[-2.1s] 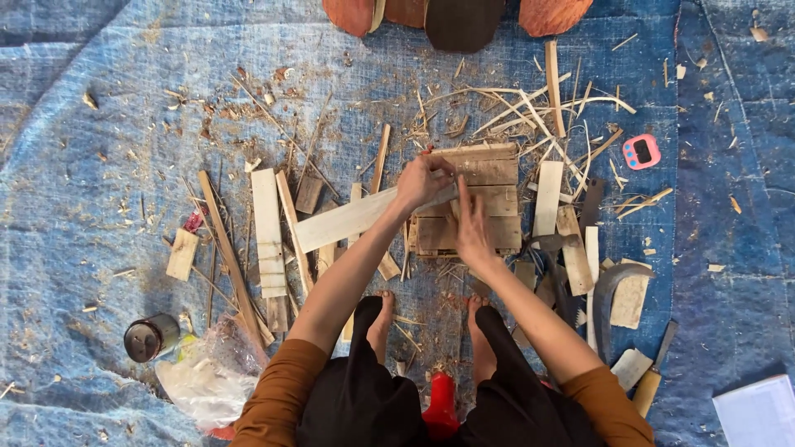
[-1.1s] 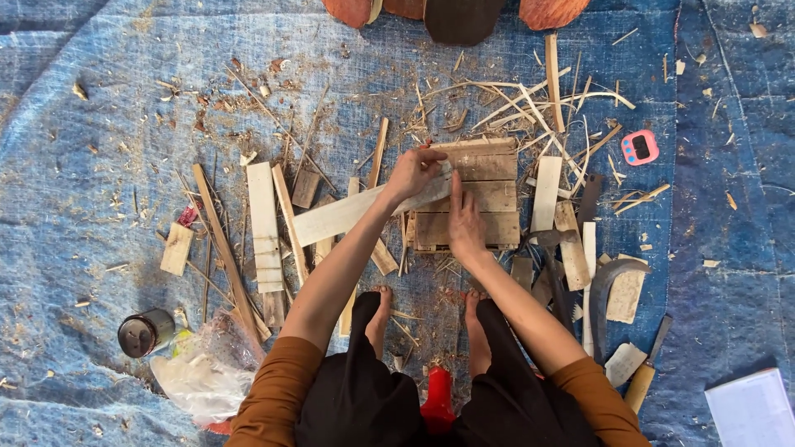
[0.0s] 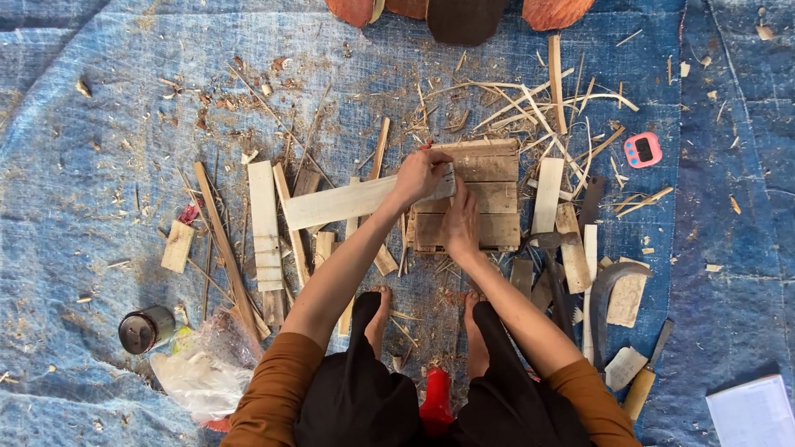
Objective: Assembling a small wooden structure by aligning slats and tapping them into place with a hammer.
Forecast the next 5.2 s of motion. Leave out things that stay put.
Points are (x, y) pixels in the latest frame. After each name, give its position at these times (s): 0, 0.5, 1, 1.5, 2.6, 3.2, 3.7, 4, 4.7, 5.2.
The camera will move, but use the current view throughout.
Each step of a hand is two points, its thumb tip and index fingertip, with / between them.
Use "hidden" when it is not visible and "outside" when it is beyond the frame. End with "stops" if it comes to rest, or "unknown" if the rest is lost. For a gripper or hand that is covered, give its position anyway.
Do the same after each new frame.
claw hammer with dark handle: (555, 276) (555, 276) (555, 276) (555, 276) (566, 277) (503, 232) (486, 223) (485, 223) (489, 218) (542, 243)
right hand: (451, 207)/(458, 174) (447, 205)/(453, 175) (448, 205)/(453, 172) (448, 205)/(455, 175) (557, 268)/(568, 260) (483, 211)/(497, 188) (468, 199)/(485, 176) (463, 199)/(481, 175) (468, 196)/(487, 171) (528, 222)/(544, 200)

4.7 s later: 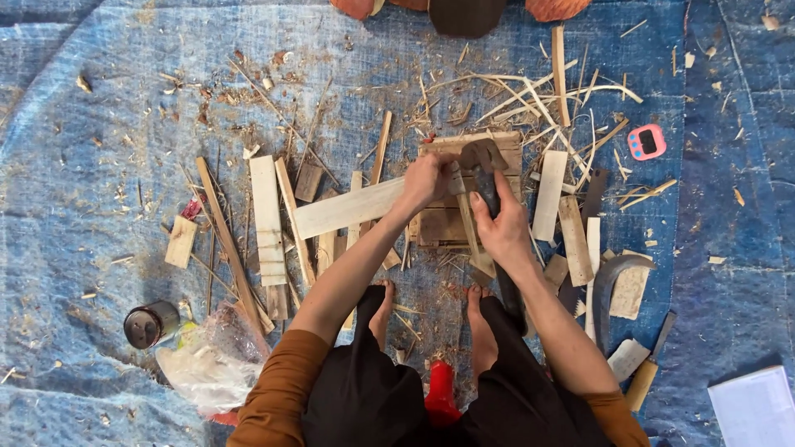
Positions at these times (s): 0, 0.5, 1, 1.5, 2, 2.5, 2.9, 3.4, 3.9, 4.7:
wide pale wooden slat: (373, 201) (374, 208) (374, 208) (374, 209) (370, 199) (379, 211) (378, 283) (375, 298) (394, 287) (375, 298)
narrow brownish wooden slat: (466, 214) (467, 219) (469, 218) (469, 215) (467, 213) (494, 217) (522, 275) (515, 297) (511, 277) (503, 268)
claw hammer with dark handle: (494, 219) (546, 244) (570, 274) (569, 283) stops
left hand: (449, 171)/(456, 169) (446, 174)/(459, 166) (446, 172)/(459, 163) (445, 171)/(458, 163) (444, 163)/(457, 155) (470, 156)/(491, 143) (492, 228)/(525, 213) (480, 258)/(515, 250) (473, 247)/(491, 227) (468, 260)/(484, 245)
right hand: (473, 196)/(491, 171) (532, 223)/(548, 201) (564, 258)/(581, 240) (477, 209)/(497, 176) (456, 204)/(460, 169) (488, 198)/(487, 162) (504, 281)/(541, 225) (499, 295)/(529, 241) (483, 275)/(515, 234) (475, 267)/(492, 217)

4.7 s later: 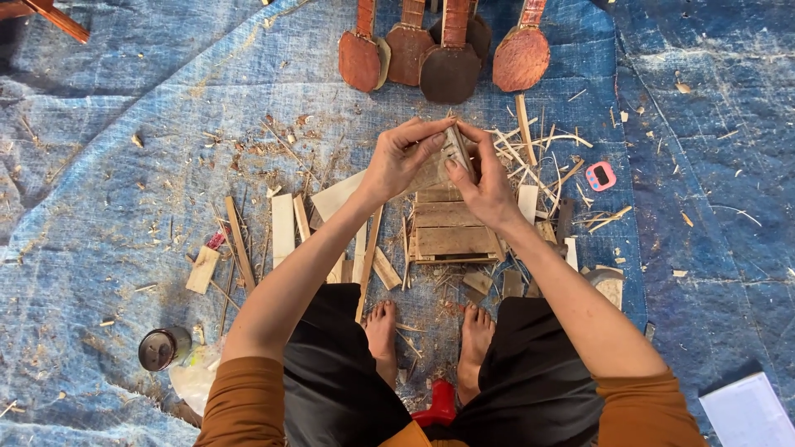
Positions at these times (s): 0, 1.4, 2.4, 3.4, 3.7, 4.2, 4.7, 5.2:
wide pale wooden slat: (379, 180) (371, 182) (366, 189) (370, 200) (379, 205) stops
narrow brownish wooden slat: (470, 161) (464, 162) (465, 203) (463, 204) (456, 202) (454, 196) (457, 196) (458, 203)
left hand: (443, 139)/(452, 120) (442, 130)/(453, 115) (454, 179)/(447, 115) (448, 171)/(440, 142) (445, 182)/(437, 157) (451, 182)/(437, 161) stops
right hand: (450, 160)/(457, 124) (451, 150)/(449, 122) (451, 148)/(449, 126) (447, 156)/(448, 153) (442, 167)/(440, 167) (449, 195)/(450, 175) (448, 190)/(449, 174) (525, 221)/(529, 202)

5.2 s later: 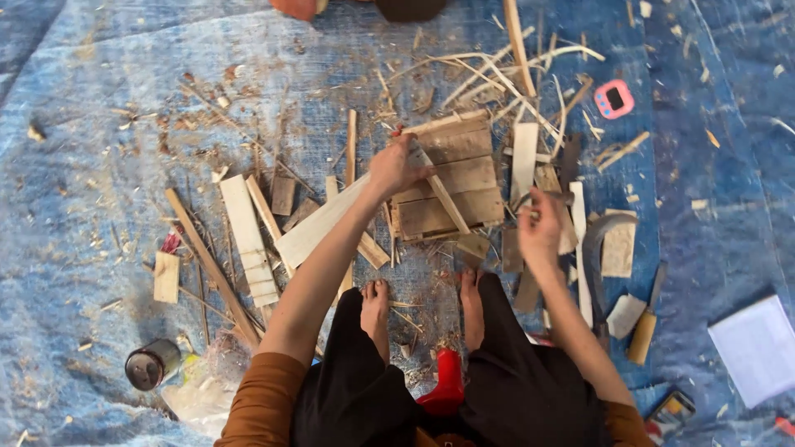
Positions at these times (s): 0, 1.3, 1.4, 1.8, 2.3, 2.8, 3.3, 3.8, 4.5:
claw hammer with dark handle: (542, 238) (496, 220) (468, 212) (448, 204) (450, 204) (457, 202) (448, 203) stops
right hand: (524, 214)/(529, 191) (474, 207)/(487, 187) (449, 197)/(459, 178) (429, 194)/(438, 176) (429, 192)/(436, 172) (432, 186)/(436, 163) (427, 189)/(440, 169) (434, 191)/(439, 171) (425, 191)/(437, 166)

